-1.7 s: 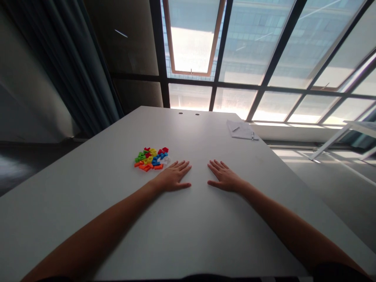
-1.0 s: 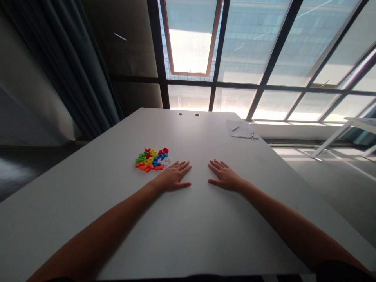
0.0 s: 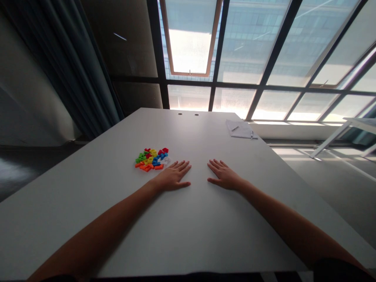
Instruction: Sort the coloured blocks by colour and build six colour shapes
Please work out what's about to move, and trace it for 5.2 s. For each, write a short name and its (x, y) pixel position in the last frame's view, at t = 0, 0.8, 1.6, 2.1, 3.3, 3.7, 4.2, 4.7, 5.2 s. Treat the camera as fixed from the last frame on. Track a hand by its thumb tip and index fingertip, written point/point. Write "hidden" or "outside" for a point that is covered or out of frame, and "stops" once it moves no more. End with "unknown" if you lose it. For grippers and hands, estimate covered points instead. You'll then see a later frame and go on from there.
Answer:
left hand: (191, 184)/(192, 166) (190, 184)/(192, 166) (190, 183)/(192, 166) (191, 182)/(191, 166) (190, 181)/(191, 166) (190, 181)/(191, 167) (187, 175)/(189, 163) (179, 169)/(180, 157) (191, 188)/(193, 168)

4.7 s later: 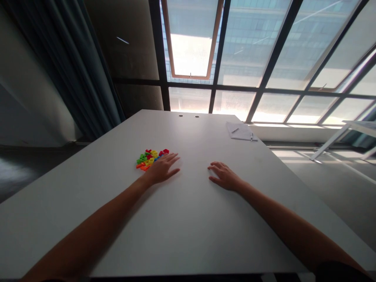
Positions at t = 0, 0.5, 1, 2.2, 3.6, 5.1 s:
pile of coloured blocks: (150, 158) (150, 158) (158, 160) (165, 163) (201, 183) (200, 186)
red block: (166, 151) (166, 151) (166, 151) (173, 156) hidden (212, 177)
red block: (149, 151) (149, 151) hidden (157, 151) (201, 166) (201, 167)
left hand: (179, 170)/(181, 158) (191, 190)/(193, 170) (168, 160)/(165, 148) (173, 166)/(173, 155) (214, 190)/(214, 174) (185, 171)/(192, 169)
right hand: (209, 178)/(207, 170) (207, 185)/(206, 168) (207, 184)/(206, 168) (207, 184)/(206, 168) (212, 173)/(207, 166) (212, 173)/(208, 175)

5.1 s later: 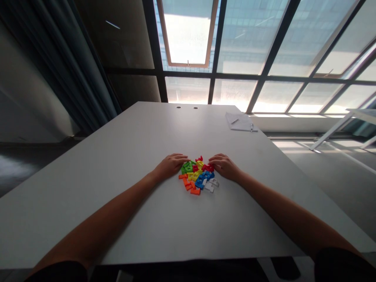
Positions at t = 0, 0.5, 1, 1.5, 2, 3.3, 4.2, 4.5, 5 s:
red block: (211, 168) (211, 168) (211, 168) (211, 168) (211, 168) (209, 149) (188, 135) stops
red block: (199, 159) (199, 159) (199, 159) (199, 159) (199, 159) (199, 159) (199, 159) (198, 155) (198, 140)
left hand: (184, 163)/(190, 161) (181, 160)/(186, 155) stops
right hand: (211, 164)/(207, 167) (214, 162)/(210, 155) (213, 163)/(210, 156) (213, 163)/(210, 156) (214, 162)/(210, 157) (210, 151)/(209, 149) (201, 153)/(198, 154) (201, 156)/(199, 157) (199, 142)/(197, 141)

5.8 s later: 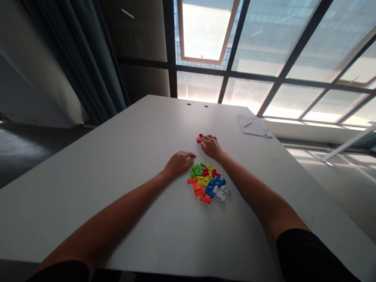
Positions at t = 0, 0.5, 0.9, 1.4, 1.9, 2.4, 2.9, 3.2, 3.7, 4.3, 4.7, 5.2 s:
red block: (216, 173) (216, 173) (216, 173) (215, 172) (220, 156) (210, 138) (203, 135) stops
yellow block: (210, 168) (210, 168) (210, 168) (210, 168) (210, 168) (210, 168) (210, 168) (210, 168) (210, 168) (212, 165) (215, 160) (217, 160)
left hand: (193, 159)/(196, 158) (192, 159)/(196, 158) (191, 158)/(195, 157) (195, 162)/(200, 161) (201, 169)/(205, 163) (201, 168)/(204, 162) (201, 168)/(204, 162) (201, 168)/(204, 161) (200, 167)/(204, 162) (196, 162)/(202, 160) (194, 160)/(201, 159) (192, 160)/(200, 160)
right hand: (202, 144)/(197, 141) (202, 141)/(200, 133) (208, 147)/(206, 139) (215, 170)/(211, 174) (224, 158)/(218, 158) (209, 140)/(209, 140) (206, 138)/(203, 135) (209, 139)/(205, 132) (207, 140)/(202, 134) (214, 167)/(211, 169) (216, 160)/(214, 161) (217, 162)/(213, 158)

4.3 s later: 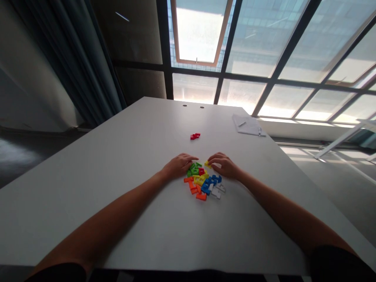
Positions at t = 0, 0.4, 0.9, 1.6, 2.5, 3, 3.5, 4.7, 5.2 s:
red block: (201, 172) (201, 172) (201, 172) (201, 172) (203, 168) (202, 141) (201, 137) stops
yellow block: (207, 164) (210, 159) (211, 159) (211, 164) (211, 164) (211, 164) (211, 164) (214, 165) (213, 151)
left hand: (192, 162)/(199, 160) (190, 160)/(198, 159) (189, 160)/(197, 160) (192, 163)/(200, 163) (187, 158)/(195, 159) (185, 159)/(194, 158) (186, 159)/(195, 159) (182, 159)/(185, 155) (182, 159)/(186, 155)
right hand: (210, 166)/(207, 168) (212, 160)/(210, 160) (213, 161)/(210, 158) (213, 161)/(208, 157) (206, 169)/(202, 171) (203, 144)/(200, 142) (204, 140)/(201, 137) (214, 163)/(212, 164) (215, 150)/(211, 151)

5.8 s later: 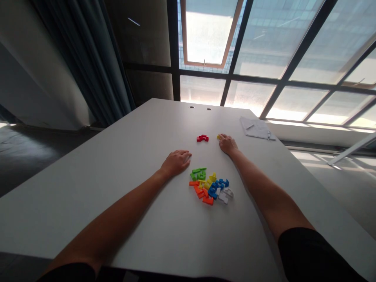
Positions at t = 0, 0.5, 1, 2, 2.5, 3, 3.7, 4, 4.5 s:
yellow block: (213, 177) (213, 177) (217, 168) (218, 158) (217, 157) (218, 156) (216, 140) (216, 139) (217, 137)
right hand: (221, 141)/(218, 136) (222, 160)/(216, 160) (224, 165)/(217, 167) (227, 163)/(218, 160) (227, 163)/(218, 159) (227, 162)/(218, 158) (217, 147)/(214, 142) (217, 144)/(215, 140) (218, 144)/(218, 139)

